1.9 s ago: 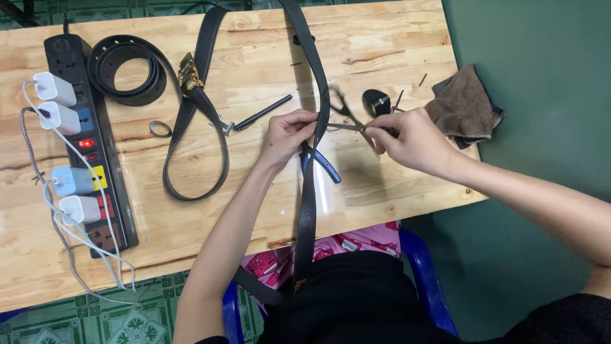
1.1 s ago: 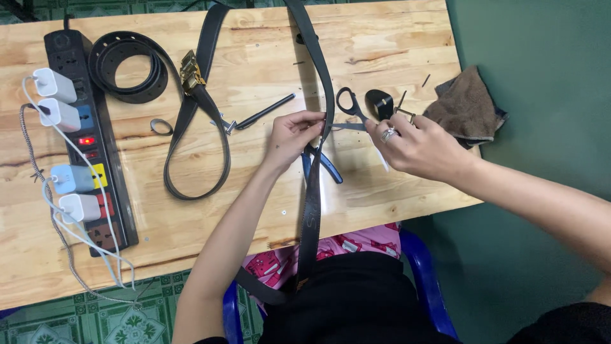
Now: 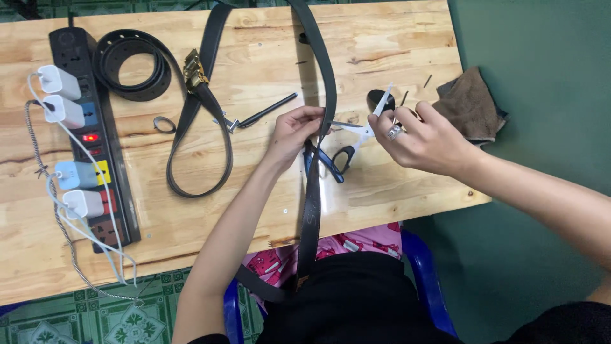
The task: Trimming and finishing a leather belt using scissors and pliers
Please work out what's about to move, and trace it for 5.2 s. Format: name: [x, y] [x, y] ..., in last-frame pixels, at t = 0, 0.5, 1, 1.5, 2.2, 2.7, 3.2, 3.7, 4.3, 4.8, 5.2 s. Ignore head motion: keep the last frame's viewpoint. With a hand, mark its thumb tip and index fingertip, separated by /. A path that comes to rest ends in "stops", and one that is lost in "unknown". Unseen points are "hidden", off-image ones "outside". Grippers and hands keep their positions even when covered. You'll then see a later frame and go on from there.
black leather belt with printed lettering: [327, 121] [328, 121] [329, 122] [331, 123] [332, 136] [334, 144] [318, 132] [335, 122] [314, 111] stops
black-handled scissors: [367, 132] [368, 130] [366, 124] [368, 137] [373, 156] [380, 155] [421, 150] [411, 127] [374, 85] [363, 101] [363, 99]
left hand: [325, 120]/[326, 108] [331, 121]/[332, 110] [328, 121]/[329, 111] [330, 123]/[331, 113] [331, 131]/[343, 126] [335, 142]/[340, 131] [322, 120]/[329, 104] [342, 129]/[337, 104] [319, 114]/[312, 108] [312, 116]/[305, 110] [314, 115]/[309, 108]
right hand: [384, 119]/[381, 121] [378, 140]/[377, 152] [390, 132]/[373, 127] [376, 141]/[374, 145] [379, 151]/[393, 171] [389, 152]/[406, 169] [427, 147]/[441, 168] [420, 139]/[418, 129] [377, 98]/[375, 79] [369, 109]/[364, 89] [369, 109]/[363, 88]

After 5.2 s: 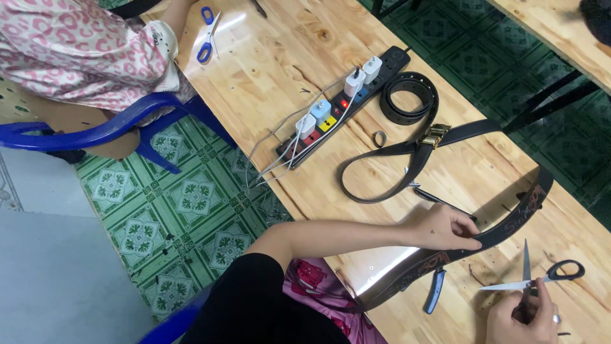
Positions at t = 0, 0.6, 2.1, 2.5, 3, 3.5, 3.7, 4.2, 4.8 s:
black leather belt with printed lettering: [482, 242] [481, 242] [481, 246] [489, 235] [492, 239] [494, 240] [493, 239] [496, 241] [492, 246]
left hand: [479, 245]/[479, 236] [477, 244]/[480, 239] [479, 244]/[484, 239] [484, 229]/[487, 233] [490, 233]/[491, 236] [490, 237]/[491, 238] [487, 237]/[489, 238] [494, 240]/[496, 245] [488, 247]/[493, 244]
right hand: [522, 296]/[539, 278] [521, 295]/[538, 276] [530, 292]/[537, 281] [529, 300]/[526, 286] [528, 294]/[523, 281] [532, 298]/[525, 284] [532, 299]/[525, 285] [540, 305]/[528, 292] [526, 307]/[521, 295]

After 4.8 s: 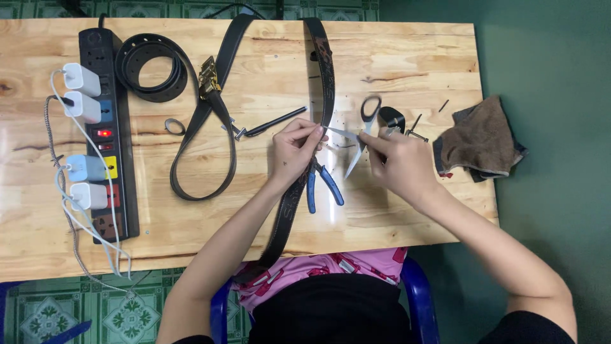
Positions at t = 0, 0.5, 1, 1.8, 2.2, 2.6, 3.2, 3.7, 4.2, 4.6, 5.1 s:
black leather belt with printed lettering: [325, 125] [319, 125] [316, 125] [311, 123] [309, 124] [315, 125] stops
black-handled scissors: [362, 140] [350, 131] [346, 141] [339, 140] [331, 132] [344, 132] [339, 131] [345, 136] [349, 136] [332, 130] [346, 124]
left hand: [323, 129]/[324, 123] [315, 128]/[319, 125] [312, 125]/[317, 127] [307, 123]/[312, 121] [307, 122]/[311, 120] [313, 125]/[315, 120] [309, 128]/[314, 126] stops
right hand: [373, 147]/[365, 142] [366, 140]/[356, 133] [360, 156]/[350, 144] [347, 140]/[346, 149] [355, 141]/[346, 136] [350, 133]/[345, 126] [359, 133]/[350, 140] [365, 134]/[372, 131] [356, 151]/[363, 131] [356, 131]/[350, 126] [374, 114]/[377, 97]

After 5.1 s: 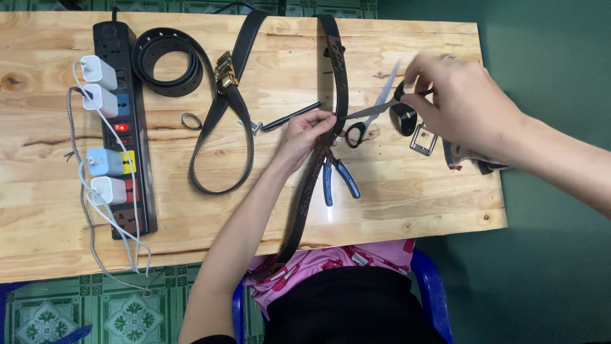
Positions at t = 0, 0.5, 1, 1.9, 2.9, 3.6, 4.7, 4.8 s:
black leather belt with printed lettering: [340, 118] [339, 119] [341, 117] [338, 124] [342, 125] [329, 120] [361, 118] [362, 118]
black-handled scissors: [379, 109] [376, 116] [378, 118] [376, 89] [356, 105] stops
blue-handled pliers: [334, 168] [334, 168] [334, 168] [334, 168] [334, 168] [340, 162] [381, 124] [382, 123]
left hand: [335, 121]/[336, 118] [332, 124]/[332, 115] [336, 120]/[339, 120] [333, 114]/[341, 116] [338, 118]/[343, 121] [332, 122]/[330, 113] [364, 138]/[353, 105] [363, 138]/[355, 106]
right hand: [408, 99]/[411, 82] [437, 105]/[416, 104] [407, 116]/[392, 113] [400, 98]/[396, 85] [372, 126]/[369, 126] [348, 175]/[354, 158] [391, 127]/[386, 118] [391, 127]/[386, 118]

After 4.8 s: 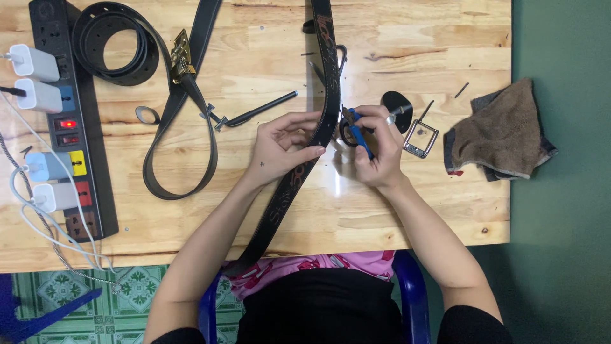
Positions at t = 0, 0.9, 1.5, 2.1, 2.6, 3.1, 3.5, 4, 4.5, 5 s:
black leather belt with printed lettering: [327, 127] [325, 128] [326, 131] [324, 149] [323, 149] [326, 148] [326, 143] [319, 152] [316, 151] [324, 143]
blue-handled pliers: [357, 130] [353, 133] [357, 133] [351, 154] [344, 144] [357, 148] [358, 141] [350, 150] [351, 142] [356, 135]
left hand: [328, 152]/[320, 111] [322, 153]/[319, 111] [317, 147]/[319, 129] [319, 155]/[324, 144] [314, 152]/[319, 145] [327, 166]/[328, 132] [326, 156]/[323, 129] [319, 170]/[319, 131] [318, 172]/[311, 121] [120, 302]/[122, 279]
right hand: [357, 144]/[356, 129] [344, 141]/[355, 125] [336, 141]/[352, 115] [320, 159]/[331, 139] [308, 164]/[326, 132] [322, 157]/[339, 134] [347, 152]/[354, 119] [317, 161]/[331, 140] [318, 150]/[328, 143] [324, 144]/[336, 139]

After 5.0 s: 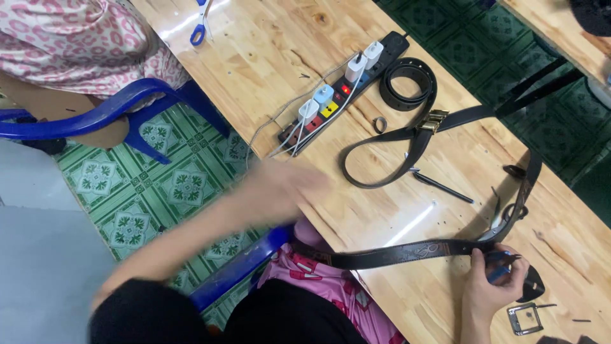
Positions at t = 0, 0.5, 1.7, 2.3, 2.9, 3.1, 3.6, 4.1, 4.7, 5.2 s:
black leather belt with printed lettering: [482, 247] [475, 242] [488, 250] [501, 234] [495, 229] [498, 228] [503, 226] [494, 226] [496, 227] [497, 230]
blue-handled pliers: [500, 265] [492, 259] [512, 271] [525, 266] [517, 251] [514, 250] [513, 249] [518, 251] [519, 253] [514, 252]
left hand: [323, 196]/[327, 187] [83, 82]/[66, 79] [465, 259]/[486, 230] [501, 234]/[499, 237] [490, 221]/[484, 232] [494, 219]/[488, 231] [501, 219]/[493, 231] [490, 218]/[490, 225] [491, 219]/[496, 226] [490, 226]/[496, 227]
right hand: [480, 247]/[497, 253] [474, 241]/[489, 253] [486, 250]/[515, 253] [511, 258]/[532, 261] [511, 246]/[525, 242] [508, 246]/[522, 243] [506, 245]/[522, 242] [510, 247]/[527, 243] [513, 249]/[517, 258] [505, 248]/[512, 262]

